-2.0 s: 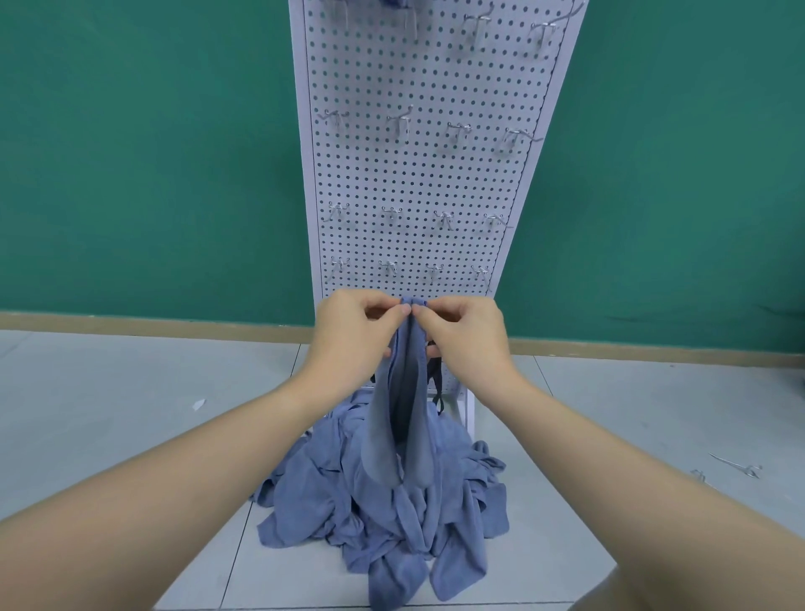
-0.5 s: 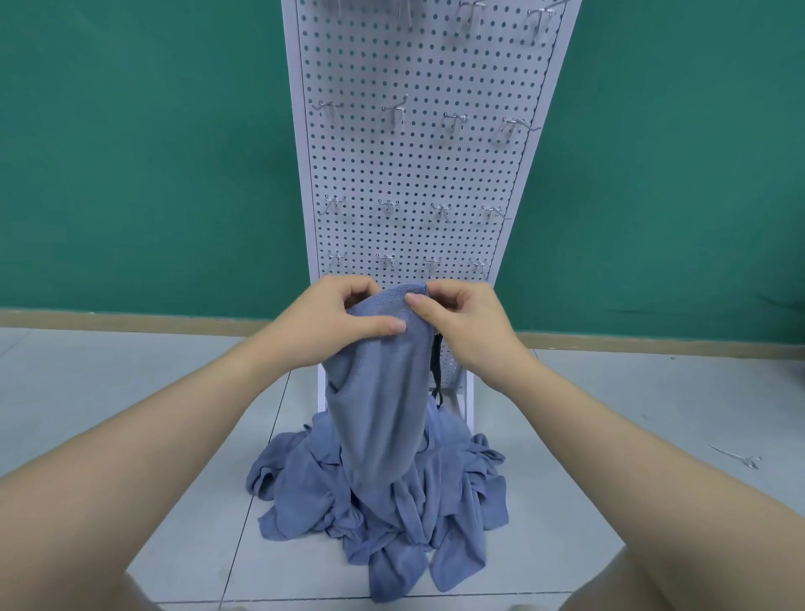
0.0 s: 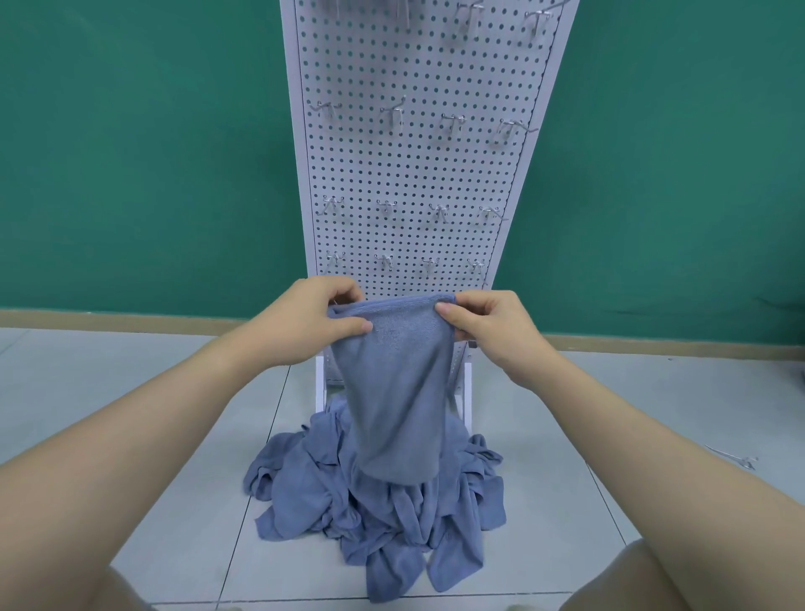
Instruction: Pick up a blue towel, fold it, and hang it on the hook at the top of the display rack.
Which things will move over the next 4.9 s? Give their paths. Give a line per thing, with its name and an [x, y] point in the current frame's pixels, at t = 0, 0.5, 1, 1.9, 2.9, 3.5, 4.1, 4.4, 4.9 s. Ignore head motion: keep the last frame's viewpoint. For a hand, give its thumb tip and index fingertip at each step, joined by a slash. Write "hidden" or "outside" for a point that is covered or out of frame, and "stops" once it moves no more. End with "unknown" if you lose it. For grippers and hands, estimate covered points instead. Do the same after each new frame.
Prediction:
blue towel: [396, 384] [411, 359] [433, 359] [418, 349] [400, 346] [404, 345] [406, 329] [400, 340] [414, 345]
left hand: [370, 325]/[358, 319] [375, 301]/[386, 276] [387, 302]/[395, 304] [405, 285]/[404, 285] [403, 273]/[386, 279] [403, 266]/[387, 293] [397, 261]/[389, 295] [387, 252]/[415, 261] [416, 254]/[392, 246]
right hand: [441, 308]/[433, 312] [468, 275]/[456, 284] [479, 268]/[466, 275] [457, 253]/[440, 274] [418, 260]/[443, 295] [418, 251]/[437, 291] [420, 257]/[431, 292] [423, 254]/[433, 288] [418, 236]/[420, 280]

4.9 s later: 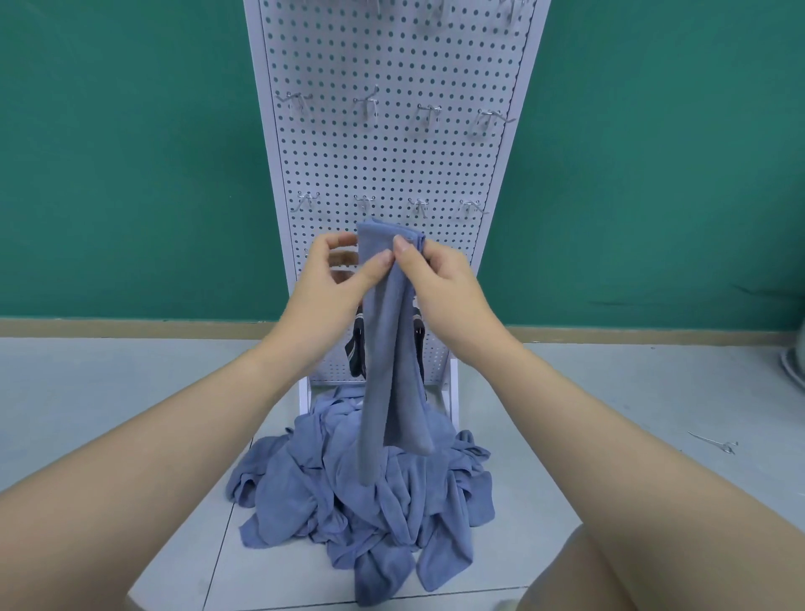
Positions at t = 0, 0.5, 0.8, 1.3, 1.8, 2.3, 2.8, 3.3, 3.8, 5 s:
blue towel: [391, 346] [385, 347] [402, 305] [419, 284] [430, 298] [432, 306] [410, 300] [396, 325] [348, 292] [438, 208]
left hand: [391, 252]/[366, 243] [409, 305]/[397, 288] [429, 345]/[419, 321] [424, 343]/[413, 317] [437, 393]/[430, 362] [414, 440]/[412, 406] [426, 328]/[415, 311] [398, 335]/[404, 316] [360, 284]/[373, 275] [449, 224]/[440, 157]
right hand: [390, 232]/[395, 278] [389, 255]/[381, 269] [410, 216]/[400, 221] [435, 200]/[424, 212] [476, 184]/[454, 190] [478, 179]/[462, 221] [442, 198]/[429, 220] [477, 261]/[474, 273] [435, 300]/[432, 261] [457, 178]/[453, 189]

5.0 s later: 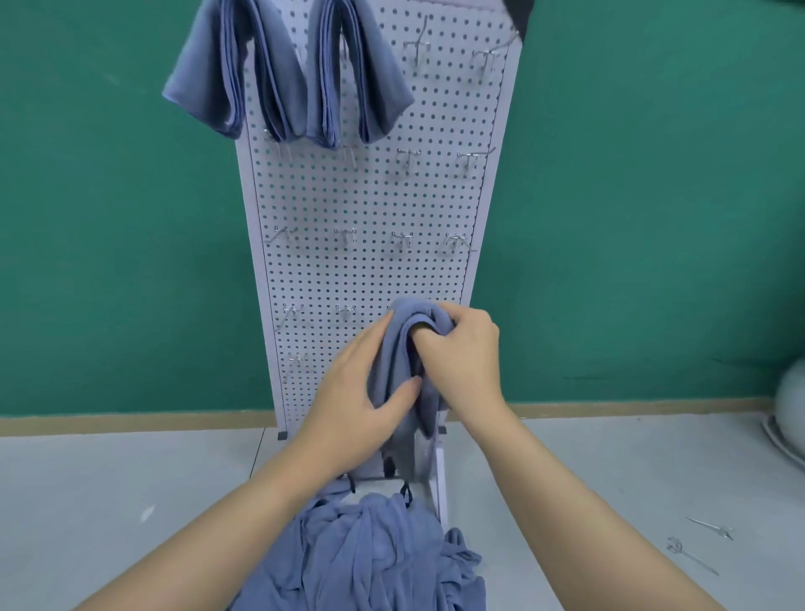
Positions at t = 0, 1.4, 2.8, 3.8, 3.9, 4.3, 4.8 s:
blue towel: [405, 359] [433, 43] [409, 90] [416, 113] [415, 113] [426, 124] [426, 124]
left hand: [416, 375]/[406, 313] outside [388, 35]/[402, 16] [422, 128]/[436, 75] [417, 132]/[427, 81] [401, 191]/[396, 156] [353, 391]/[347, 347]
right hand: [422, 329]/[418, 343] outside [423, 12]/[433, 38] [427, 110]/[412, 91] [422, 114]/[408, 104] [423, 186]/[422, 193] [396, 369]/[396, 348]

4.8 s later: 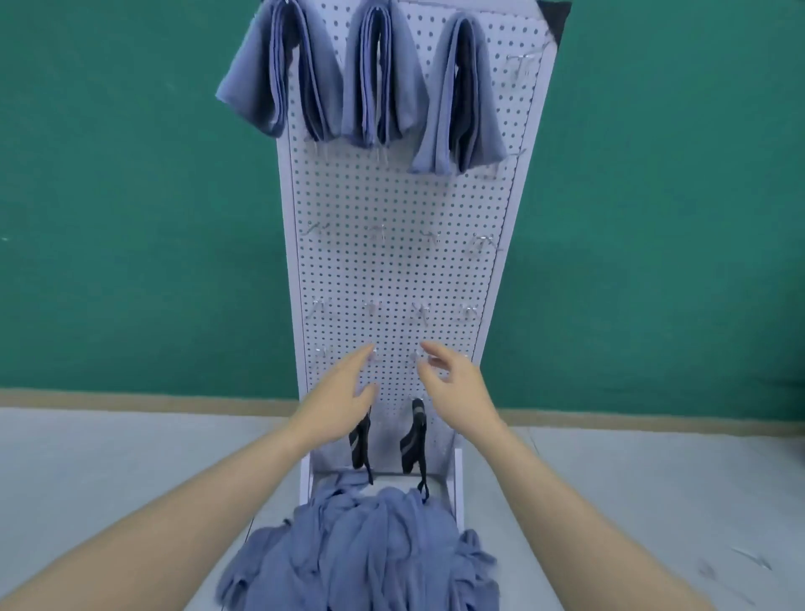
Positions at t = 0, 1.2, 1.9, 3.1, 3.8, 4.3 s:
blue towel with logo: hidden [369, 530] [370, 455] [370, 519] [361, 466] [331, 508]
left hand: [376, 380]/[372, 338] [358, 516]/[348, 510] [316, 418]/[303, 426] [343, 425]/[364, 404] [378, 464]/[382, 452] [336, 433]/[339, 444]
right hand: [419, 362]/[419, 342] [385, 494]/[389, 510] [442, 385]/[435, 397] [356, 439]/[360, 433] [371, 375]/[369, 367] [339, 448]/[351, 469]

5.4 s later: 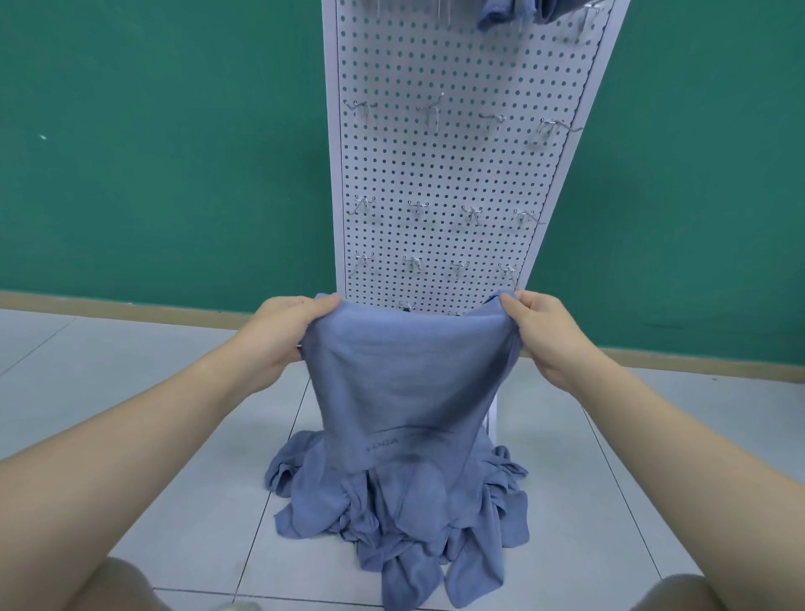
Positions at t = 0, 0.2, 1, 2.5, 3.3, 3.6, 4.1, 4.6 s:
blue towel with logo: [405, 384] [410, 389] [399, 383] [405, 371] [389, 377] [397, 383] [410, 357] [419, 336]
left hand: [338, 302]/[339, 323] [338, 326]/[353, 320] [311, 284]/[326, 301] [319, 289]/[325, 284] [300, 279]/[299, 298] [320, 302]/[322, 294] [313, 282]/[321, 297] [299, 254]/[312, 261]
right hand: [499, 288]/[498, 321] [494, 317]/[489, 310] [490, 333]/[474, 310] [500, 309]/[489, 317] [474, 320]/[465, 322] [489, 305]/[485, 325] [521, 284]/[515, 296] [548, 261]/[530, 279]

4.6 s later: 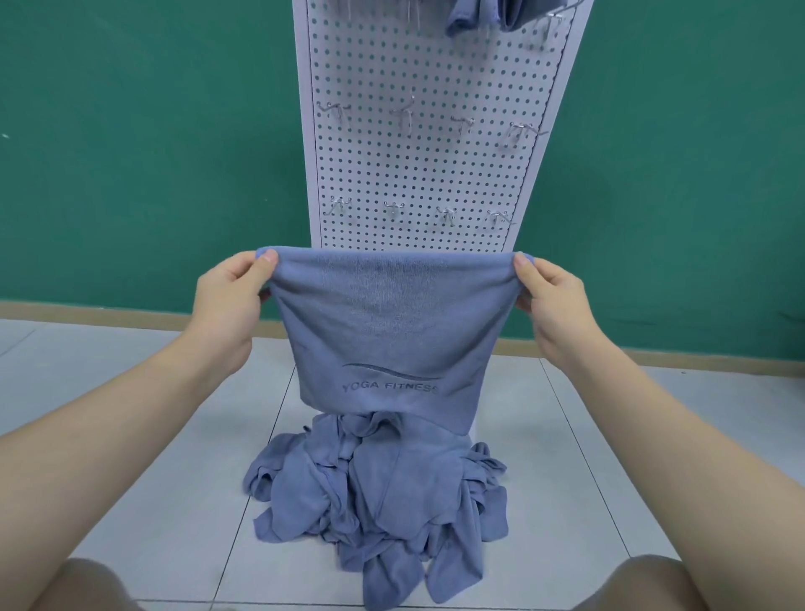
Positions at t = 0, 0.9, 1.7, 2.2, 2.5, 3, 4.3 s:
blue towel with logo: [392, 334] [383, 338] [378, 336] [384, 352] [392, 390] [383, 391] [390, 382]
left hand: [271, 254]/[285, 260] [290, 259]/[292, 253] [257, 248]/[270, 251] [276, 271]/[261, 264] [294, 324]/[284, 332] [346, 300]/[339, 312] [383, 308]/[407, 292]
right hand: [516, 259]/[500, 277] [490, 279]/[486, 272] [504, 272]/[489, 276] [499, 294]/[493, 299] [483, 333]/[500, 323] [421, 318]/[427, 335] [407, 293]/[394, 300]

